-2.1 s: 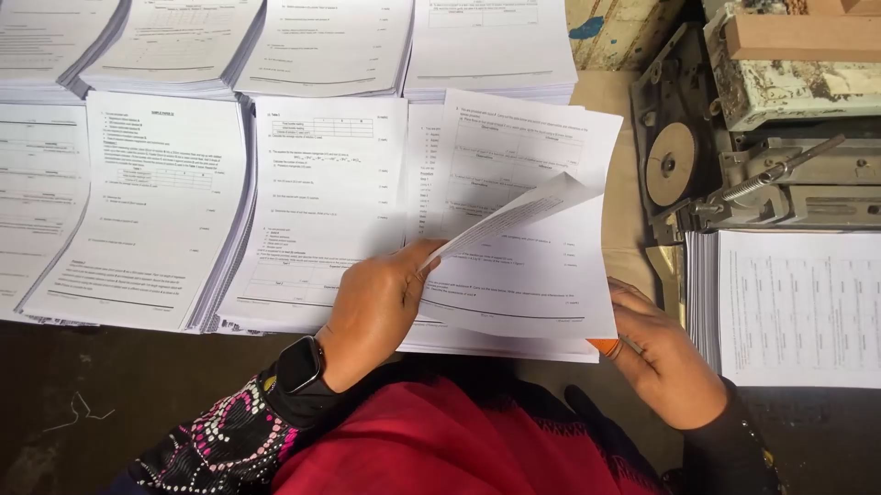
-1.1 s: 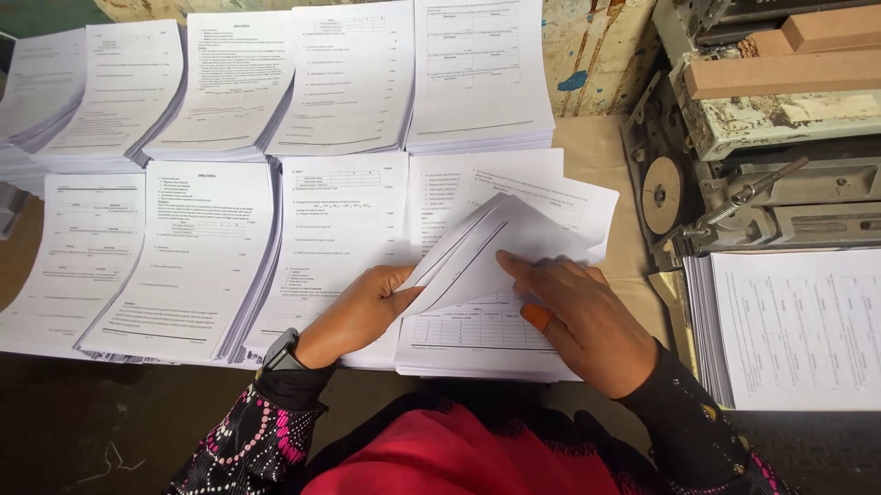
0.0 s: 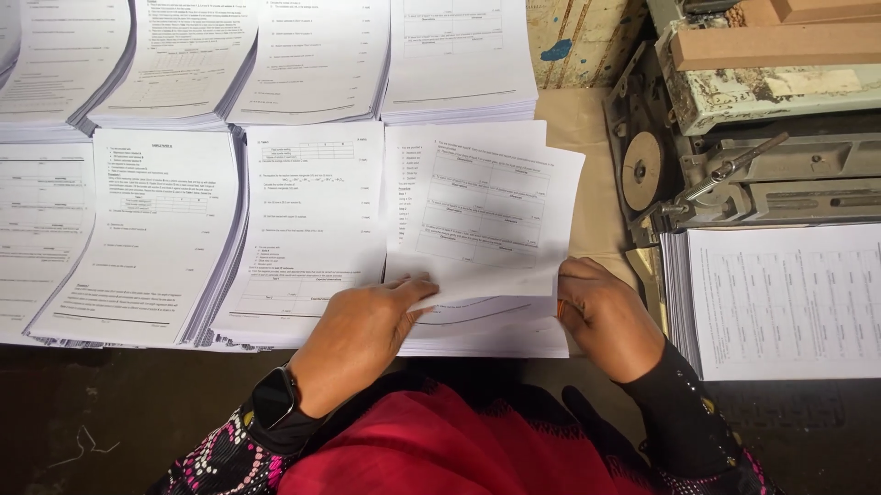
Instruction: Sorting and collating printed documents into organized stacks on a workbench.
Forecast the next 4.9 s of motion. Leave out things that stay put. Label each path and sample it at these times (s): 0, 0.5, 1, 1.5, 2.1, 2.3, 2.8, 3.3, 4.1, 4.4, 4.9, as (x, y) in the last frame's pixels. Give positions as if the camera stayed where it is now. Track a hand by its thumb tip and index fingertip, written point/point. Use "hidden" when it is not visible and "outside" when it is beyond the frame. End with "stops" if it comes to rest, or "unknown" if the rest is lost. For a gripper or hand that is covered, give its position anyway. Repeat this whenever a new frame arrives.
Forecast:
collated bundle of printed sheets: (493, 231) (485, 209) (444, 199) (282, 191) outside (280, 2) outside outside (270, 5) (283, 4) (275, 16)
left hand: (429, 311)/(438, 287) (406, 311)/(441, 291) (316, 254)/(322, 264) (173, 213)/(265, 200) (261, 53)/(273, 32) (266, 55)/(280, 38) (256, 47)/(260, 33) (264, 31)/(268, 10) (244, 21)/outside (262, 35)/(266, 23) (251, 102)/(261, 75)
right hand: (559, 303)/(550, 309) (535, 281)/(530, 271) (493, 353)/(469, 303) unknown

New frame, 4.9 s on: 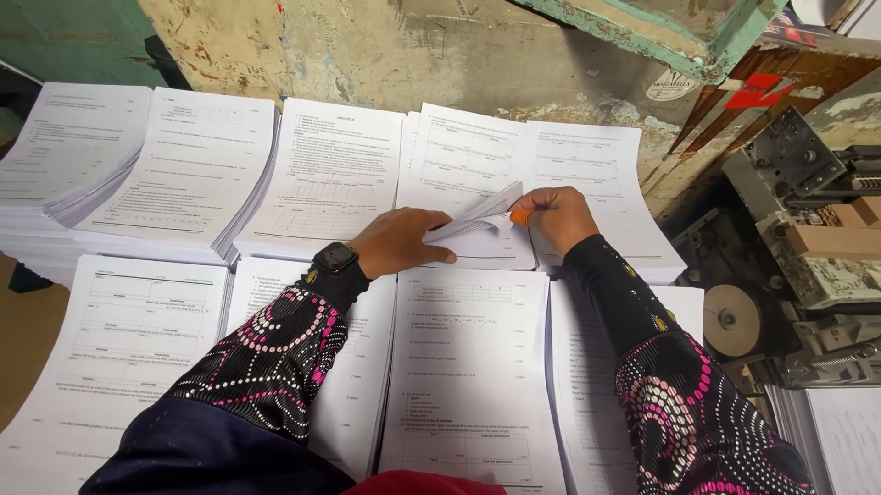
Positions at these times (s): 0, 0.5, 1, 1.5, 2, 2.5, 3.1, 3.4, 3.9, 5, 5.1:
collated bundle of printed sheets: (468, 179) (467, 180) (469, 180) (448, 154) (452, 172) (449, 169) (514, 331) (491, 355) (497, 376) (508, 405) (517, 425)
left hand: (456, 258)/(451, 228) (438, 236)/(445, 223) (446, 237)/(447, 227) (409, 173)/(408, 168) (422, 191)/(431, 195) (395, 183)/(410, 185) (452, 390)/(474, 373) (444, 448)/(460, 427) (449, 459)/(457, 434) (449, 460)/(455, 443) (437, 455)/(436, 465)
right hand: (525, 217)/(508, 212) (520, 223)/(499, 219) (508, 212)/(498, 211) (579, 192)/(564, 183) (496, 232)/(459, 191) (516, 291)/(490, 255) (566, 485)/(537, 457) (560, 478)/(537, 454) (551, 481)/(545, 470) outside outside

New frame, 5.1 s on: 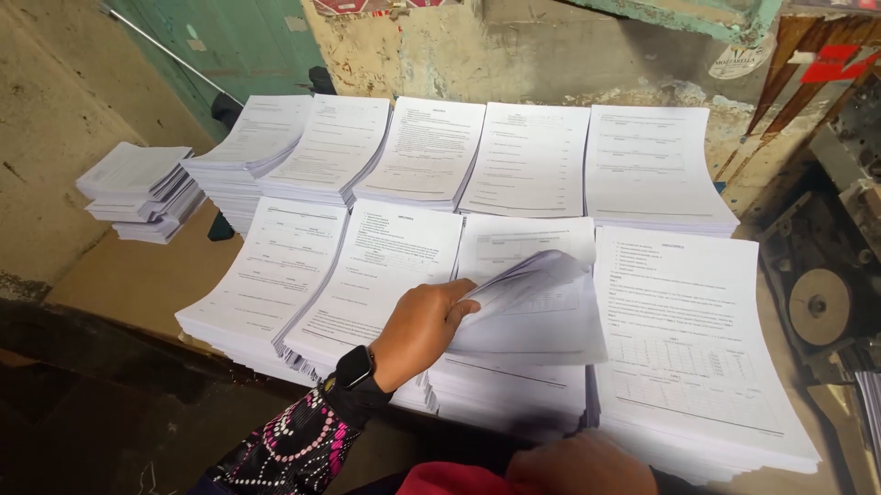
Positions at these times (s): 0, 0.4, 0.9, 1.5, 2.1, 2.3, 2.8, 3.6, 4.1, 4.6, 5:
collated bundle of printed sheets: (527, 292) (440, 134) (420, 145) (412, 140) (406, 127) (399, 106) (370, 117) (359, 250) (363, 270) (351, 269) (248, 132)
left hand: (464, 303)/(463, 312) (349, 140)/(372, 136) (394, 166)/(404, 160) (385, 166)/(393, 165) (376, 143)/(382, 136) (366, 122)/(372, 115) (350, 135)/(366, 129) (304, 299)/(334, 297) (321, 331)/(333, 319) (292, 293)/(311, 288) (168, 137)/(178, 140)
right hand: (533, 480)/(514, 469) (421, 189)/(435, 180) (442, 192)/(438, 187) (448, 188)/(440, 185) (464, 153)/(453, 145) (440, 169)/(419, 172) (382, 166)/(365, 133) (388, 342)/(372, 306) (406, 342)/(395, 334) (326, 377)/(323, 366) (270, 206)/(255, 155)

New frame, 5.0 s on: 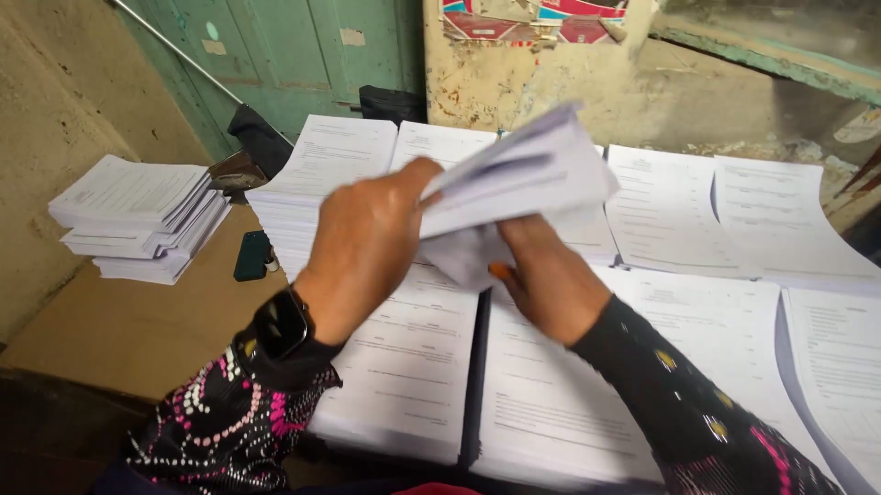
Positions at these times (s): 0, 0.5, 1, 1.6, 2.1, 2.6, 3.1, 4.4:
collated bundle of printed sheets: (516, 186) (439, 162) (433, 166) (437, 164) (414, 172) (412, 171) (413, 328) (235, 301)
left hand: (425, 191)/(433, 194) (408, 184)/(417, 180) (415, 205)/(416, 198) (406, 182)/(411, 170) (390, 174)/(396, 188) (372, 182)/(383, 177) (361, 349)/(386, 341) (184, 346)/(99, 297)
right hand: (499, 273)/(486, 208) (474, 225)/(472, 213) (474, 220)/(469, 216) (470, 182)/(478, 169) (422, 233)/(405, 200) (409, 259)/(393, 219) (455, 419)/(456, 401) outside/(450, 494)

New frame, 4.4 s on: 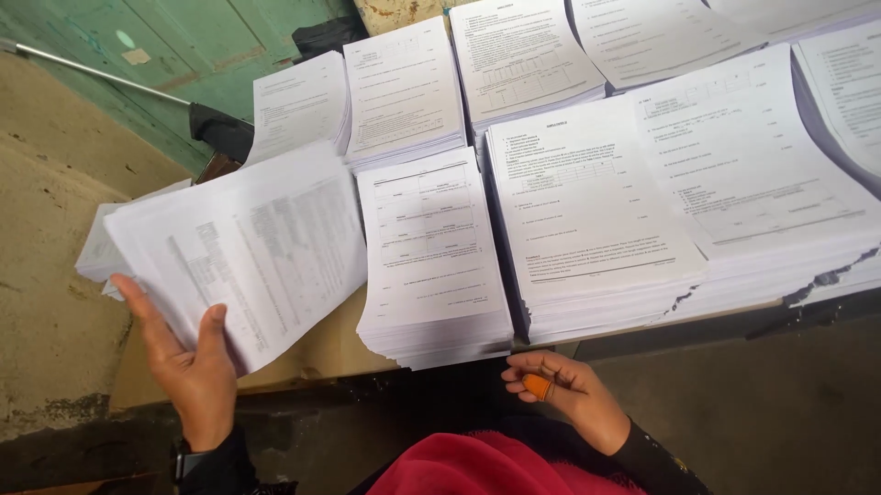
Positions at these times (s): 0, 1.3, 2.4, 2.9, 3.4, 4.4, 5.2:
collated bundle of printed sheets: (241, 254) (212, 263) (182, 279) (150, 304) (231, 322) (315, 302) (235, 291)
thin sheaf of printed forms: hidden hidden (434, 243) (414, 261) (397, 269) (337, 245) (434, 255)
left hand: (216, 307)/(117, 282) (190, 289)/(194, 273) (157, 309)/(162, 289) (133, 343)/(137, 317) (222, 350)/(224, 325) (345, 300)/(354, 287) (226, 306)/(234, 287)
right hand: (528, 383)/(508, 360) (445, 357)/(445, 335) (446, 247)/(478, 204) (396, 176)/(392, 138) (380, 185)/(372, 169) (336, 261)/(328, 216) (341, 296)/(357, 277)

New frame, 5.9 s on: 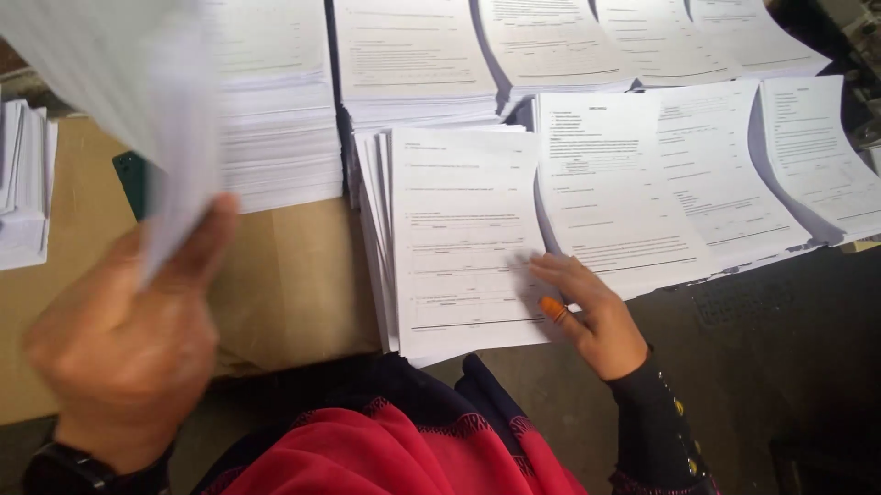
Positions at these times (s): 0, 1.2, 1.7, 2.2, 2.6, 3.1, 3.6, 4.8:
collated bundle of printed sheets: (145, 103) (511, 219) (520, 221) (498, 185) outside outside outside (172, 281)
left hand: (161, 260)/(230, 223) (460, 283)/(482, 257) (485, 308)/(496, 284) (384, 228)/(393, 200) outside (186, 24)/(216, 38) outside (20, 305)/(49, 285)
right hand: (544, 300)/(528, 266) (557, 296)/(550, 296) (568, 266)/(563, 259) (481, 310)/(428, 260) (240, 29)/outside (306, 60)/(299, 53) outside (265, 301)/(265, 277)

